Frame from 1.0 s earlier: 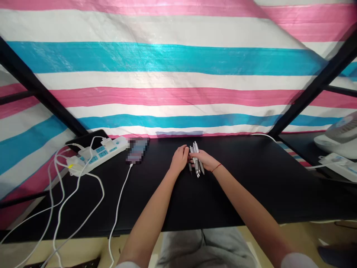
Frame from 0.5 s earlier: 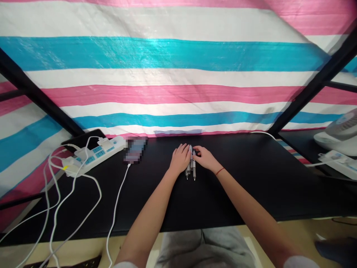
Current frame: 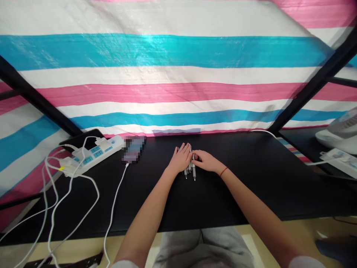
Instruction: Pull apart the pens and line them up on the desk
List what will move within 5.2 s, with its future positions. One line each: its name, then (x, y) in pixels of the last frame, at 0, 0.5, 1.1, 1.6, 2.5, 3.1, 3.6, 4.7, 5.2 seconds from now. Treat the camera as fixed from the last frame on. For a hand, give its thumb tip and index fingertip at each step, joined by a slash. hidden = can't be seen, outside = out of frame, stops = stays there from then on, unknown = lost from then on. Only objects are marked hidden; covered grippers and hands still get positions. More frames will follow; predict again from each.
white pen with grey grip: hidden hidden hidden hidden (194, 159) (203, 157) (203, 152) (195, 150) (199, 147)
left hand: (192, 154)/(193, 146) (188, 146)/(190, 141) (190, 144)/(194, 144) (188, 144)/(193, 145) (190, 152)/(192, 146) (192, 155)/(193, 149) (191, 155)/(190, 148) (187, 146)/(189, 145) (185, 146)/(189, 145)
right hand: (193, 161)/(193, 160) (188, 182)/(188, 149) (187, 184)/(185, 150) (189, 183)/(185, 153) (196, 161)/(193, 157) (203, 158)/(202, 157) (203, 153)/(204, 149) (208, 144)/(207, 149) (210, 142)/(209, 152)

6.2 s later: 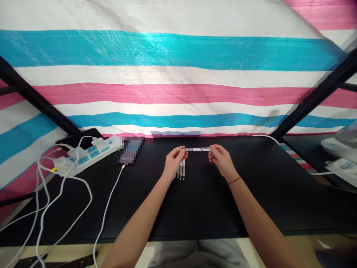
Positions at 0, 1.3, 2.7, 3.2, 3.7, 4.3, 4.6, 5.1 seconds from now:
white pen with grey grip: (196, 150) (196, 150) (205, 143) (201, 145) (200, 148) stops
left hand: (184, 150)/(185, 148) (184, 151)/(184, 149) (168, 145)/(170, 144) (177, 148)/(178, 147) (184, 152)/(186, 148) (182, 151)/(183, 148) stops
right hand: (211, 148)/(210, 148) (211, 149)/(211, 150) (222, 144)/(220, 144) (222, 143)/(221, 143) (217, 145)/(215, 144) (215, 145)/(214, 153) (215, 146)/(214, 146) (216, 146)/(214, 150)

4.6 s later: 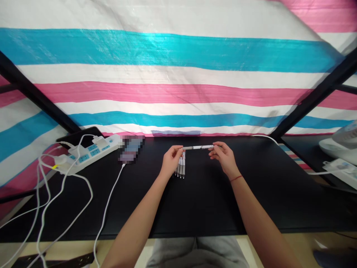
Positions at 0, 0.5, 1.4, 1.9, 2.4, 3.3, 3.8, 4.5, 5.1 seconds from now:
white pen with grey grip: (197, 147) (197, 148) (198, 147) (198, 149) (207, 151) (205, 161) stops
left hand: (182, 150)/(183, 148) (182, 150)/(182, 148) (183, 150)/(182, 148) (183, 150)/(183, 151) (198, 161)/(197, 163) (208, 168)/(206, 168) stops
right hand: (215, 145)/(213, 145) (215, 145)/(214, 149) (215, 146)/(213, 147) (215, 148)/(212, 150) (214, 145)/(218, 139) (205, 153)/(205, 144) stops

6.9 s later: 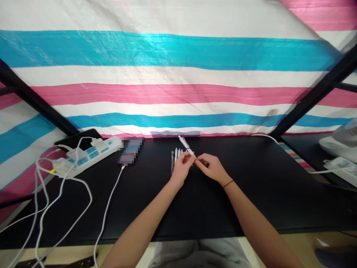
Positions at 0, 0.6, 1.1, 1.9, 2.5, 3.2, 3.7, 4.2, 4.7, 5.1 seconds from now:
white pen with grey grip: (187, 147) (204, 147) stops
white pen with grey grip: hidden hidden (185, 160) (198, 157) (196, 158) (200, 154) (198, 151) stops
left hand: (196, 156)/(195, 154) (188, 157)/(189, 154) (188, 163)/(183, 161) (195, 161)/(194, 159) (187, 163)/(186, 166) (191, 158)/(193, 158) (185, 152)/(187, 149) stops
right hand: (197, 162)/(197, 163) (204, 155)/(208, 160) (206, 154)/(207, 159) (208, 150)/(207, 153) (205, 155)/(202, 156) (212, 149)/(210, 151) (214, 147)/(211, 146) (215, 147)/(215, 151) (214, 148)/(214, 148) (214, 149)/(214, 147)

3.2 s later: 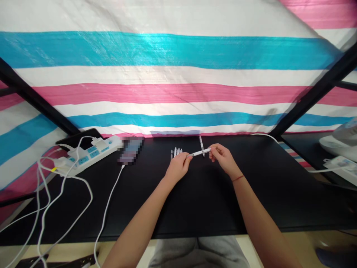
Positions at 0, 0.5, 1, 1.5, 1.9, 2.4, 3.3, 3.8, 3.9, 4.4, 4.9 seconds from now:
white pen with grey grip: (199, 153) (197, 149) (198, 149) (197, 148) (196, 148) (198, 148) (198, 146) (206, 143) (208, 143) (208, 143) (205, 145)
left hand: (190, 157)/(192, 157) (184, 151)/(186, 148) (184, 151)/(185, 148) (183, 150)/(184, 148) (182, 150)/(184, 148) (183, 151)/(185, 149) (182, 150)/(183, 148) (179, 148)/(180, 147) (178, 147)/(180, 147) (180, 148)/(181, 146) (182, 150)/(183, 148)
right hand: (211, 148)/(209, 150) (213, 146)/(210, 145) (213, 146)/(214, 150) (213, 147)/(213, 147) (213, 147)/(213, 146) (214, 146)/(213, 146) (215, 146)/(215, 145) (224, 142)/(224, 141) stops

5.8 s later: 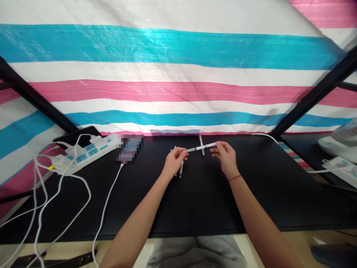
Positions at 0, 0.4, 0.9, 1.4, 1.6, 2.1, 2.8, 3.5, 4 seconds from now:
white pen with grey grip: (200, 147) (199, 148) (199, 147) (199, 147) (198, 147) (199, 148) (200, 149) (207, 155) (206, 158)
left hand: (187, 152)/(186, 151) (185, 151)/(185, 150) (184, 151)/(184, 149) (185, 150)/(184, 149) (184, 150)/(184, 149) (185, 150)/(185, 150) (185, 152)/(186, 150) (207, 169)/(205, 163) (207, 168)/(207, 165)
right hand: (217, 143)/(216, 144) (217, 144)/(217, 142) (216, 144)/(215, 144) (217, 143)/(215, 145) (216, 145)/(215, 144) (216, 144)/(214, 148) (215, 146)/(216, 150) (208, 150)/(212, 140) (205, 153)/(209, 144)

